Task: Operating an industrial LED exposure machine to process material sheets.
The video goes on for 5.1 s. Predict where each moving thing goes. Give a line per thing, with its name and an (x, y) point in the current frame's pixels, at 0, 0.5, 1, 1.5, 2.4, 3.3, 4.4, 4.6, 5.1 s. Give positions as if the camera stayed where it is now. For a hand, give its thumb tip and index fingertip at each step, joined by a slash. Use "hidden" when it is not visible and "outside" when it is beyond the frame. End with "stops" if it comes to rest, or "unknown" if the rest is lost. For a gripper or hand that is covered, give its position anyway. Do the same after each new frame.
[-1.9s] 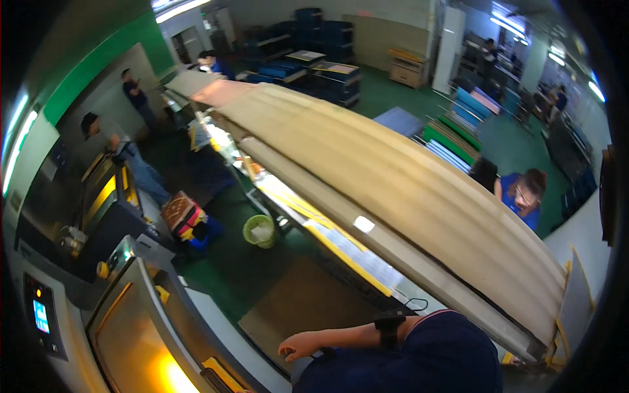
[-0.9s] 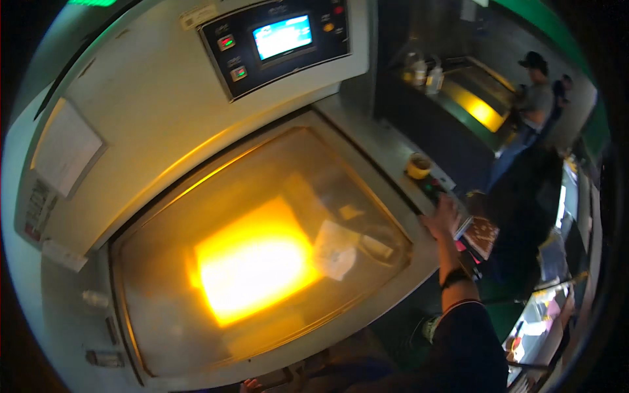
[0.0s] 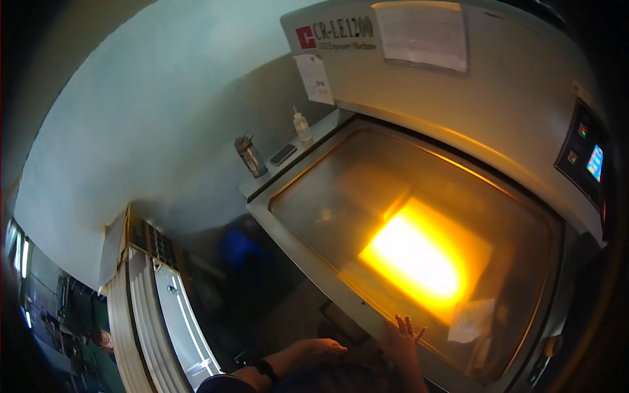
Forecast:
dark rectangular panel: hidden hidden hidden hidden (404, 165) (404, 165) (375, 254) (383, 247) (340, 296)
exposure tray with hinged clear lid and black handle: hidden hidden hidden hidden (439, 208) (380, 204) (369, 122) (355, 129) (279, 270)
left hand: (343, 352)/(342, 353) (314, 316)/(323, 318) (322, 291)/(326, 289) (322, 292)/(325, 288) (289, 290)/(292, 287) (288, 199)/(301, 192) (280, 128)/(303, 124) (282, 145)/(301, 127) (313, 198)/(332, 183)
right hand: (378, 343)/(389, 321) (378, 329)/(400, 319) (359, 315)/(381, 304) (385, 306)/(401, 292) (386, 274)/(396, 263) (318, 251)/(339, 257) (395, 280)/(414, 289) (389, 279)/(407, 296) (319, 320)/(320, 331)

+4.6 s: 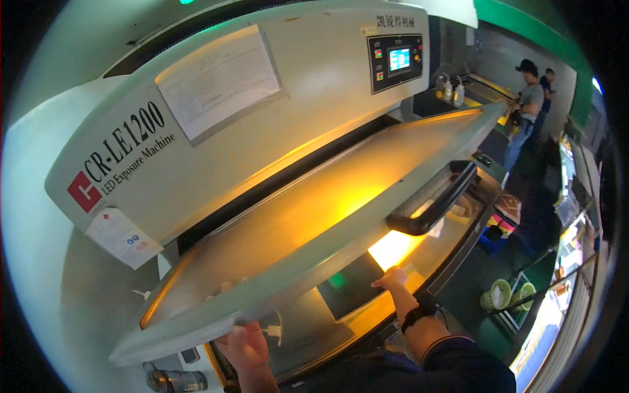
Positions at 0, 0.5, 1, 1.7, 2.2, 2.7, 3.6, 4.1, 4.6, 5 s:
dark rectangular panel: (349, 280) (396, 326) outside hidden hidden hidden hidden hidden hidden hidden
dark rectangular panel: hidden hidden hidden hidden outside (375, 297) (304, 294) (297, 277) stops
exposure tray with hinged clear lid and black handle: (319, 211) (531, 262) (531, 262) (531, 262) (531, 262) (531, 262) (305, 246) (351, 254) (350, 240) (352, 249)
left hand: (241, 332)/(212, 294) (298, 328)/(282, 301) (388, 374)/(392, 365) outside/(470, 392) (471, 384)/(473, 382) (343, 342)/(344, 331) (322, 341)/(314, 328) (384, 367)/(389, 356) (306, 343)/(297, 333) (308, 337)/(294, 325)
right hand: (375, 284)/(394, 271) (406, 351)/(411, 353) outside unknown

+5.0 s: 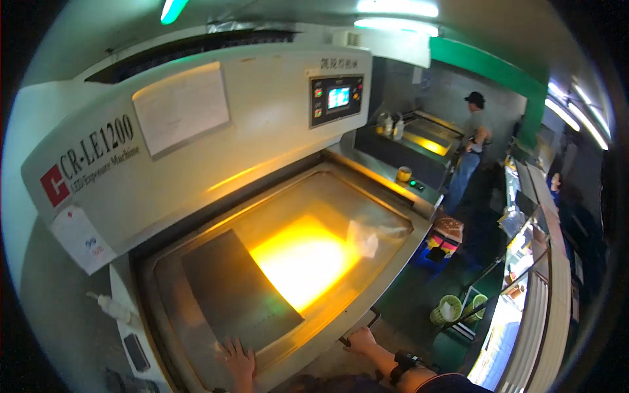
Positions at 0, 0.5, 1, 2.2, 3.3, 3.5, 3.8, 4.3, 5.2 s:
yellow squeegee: hidden hidden hidden (431, 309) (222, 276) (204, 255) (203, 259) (291, 364) (220, 253)
exposure tray with hinged clear lid and black handle: (285, 270) (288, 289) stops
left hand: (249, 351)/(234, 340) (292, 342)/(251, 342) (293, 346)/(249, 345) (287, 338)/(249, 336) (191, 299)/(192, 283) (181, 277)/(181, 262) (181, 279)/(179, 263) (260, 391)/(258, 372) (200, 272)/(201, 257)
right hand: (344, 350)/(352, 343) (366, 358)/(361, 351) (357, 318)/(357, 310) (441, 343)/(443, 339) (250, 268)/(235, 261) (233, 244)/(219, 238) (228, 248)/(217, 243) (327, 347)/(308, 341) (254, 239)/(239, 235)

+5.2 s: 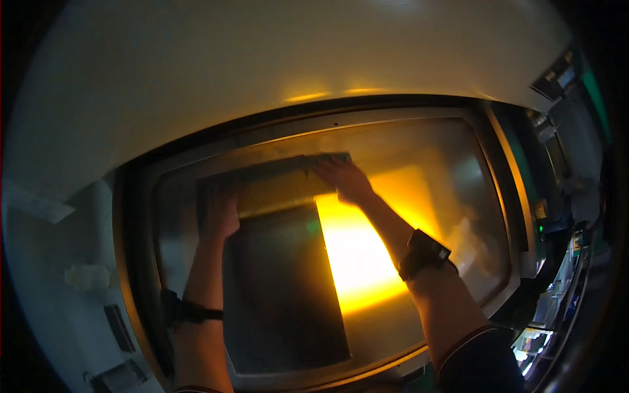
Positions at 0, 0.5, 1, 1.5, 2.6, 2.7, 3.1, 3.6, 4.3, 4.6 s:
yellow squeegee: (275, 189) (281, 199) (332, 358) (342, 330) (261, 242) (267, 211) (288, 165) (318, 231) (358, 318) (358, 318)
left hand: (233, 211)/(241, 185) (238, 227)/(245, 197) (286, 385)/(294, 366) (315, 374)/(318, 354) (221, 261)/(225, 240) (224, 230)/(231, 208) (246, 184)/(255, 160) (253, 316)/(263, 295) (303, 340)/(309, 319) (325, 332)/(318, 313)
right hand: (340, 184)/(319, 168) (342, 202)/(323, 184) (374, 363)/(361, 351) (526, 243)/(541, 236) (309, 242)/(295, 227) (320, 208)/(305, 192) (338, 164)/(324, 153) (338, 300)/(323, 292) outside/(404, 384) (386, 388)/(396, 374)

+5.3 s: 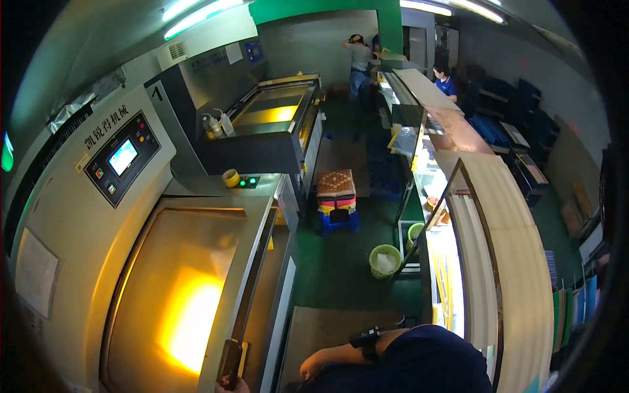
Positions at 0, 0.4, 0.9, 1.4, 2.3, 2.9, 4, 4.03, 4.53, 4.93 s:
teal sheet: (533, 386) (533, 386) (533, 386) (533, 386) (356, 358) (164, 381) (146, 378) stops
exposure tray with hinged clear lid and black handle: (177, 300) (153, 292) (114, 274) (122, 239) (122, 239) (122, 239) (135, 329) (139, 330) (174, 333) (177, 332)
left hand: (223, 378)/(223, 378) (147, 384)/(153, 382) (105, 370)/(102, 338) (305, 392)/(312, 391) outside/(308, 388) outside outside/(196, 392) outside (194, 387)/(182, 382) outside/(184, 390)
right hand: (306, 380)/(298, 379) (313, 357)/(309, 351) outside/(330, 385) outside outside outside/(249, 385) (176, 370)/(169, 365) (188, 373)/(181, 367) (270, 377)/(268, 366) (277, 378)/(277, 369)

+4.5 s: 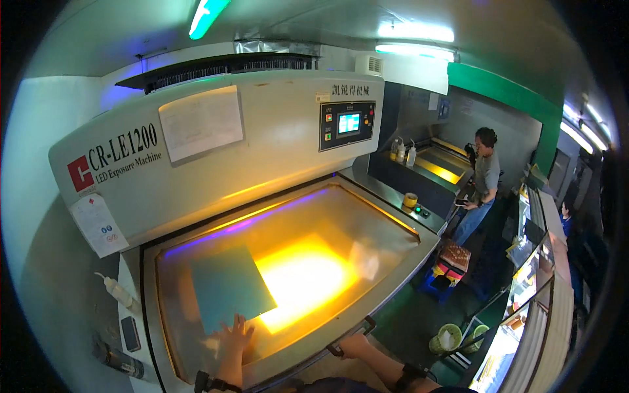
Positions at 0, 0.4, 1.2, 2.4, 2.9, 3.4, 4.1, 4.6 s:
yellow squeegee: hidden hidden hidden hidden (381, 360) (453, 312) (271, 364) (230, 287)
left hand: (261, 326)/(248, 314) (262, 336)/(246, 322) (298, 340)/(260, 325) (299, 343)/(258, 325) (296, 342)/(256, 323) (295, 338)/(258, 321) (241, 384)/(239, 364) (206, 301)/(207, 284)
right hand: (344, 361)/(349, 351) (346, 365)/(351, 359) (366, 367)/(362, 364) (351, 353)/(347, 347) (405, 372)/(401, 370) (450, 349)/(450, 345) (312, 347)/(296, 341) (269, 281)/(254, 278)

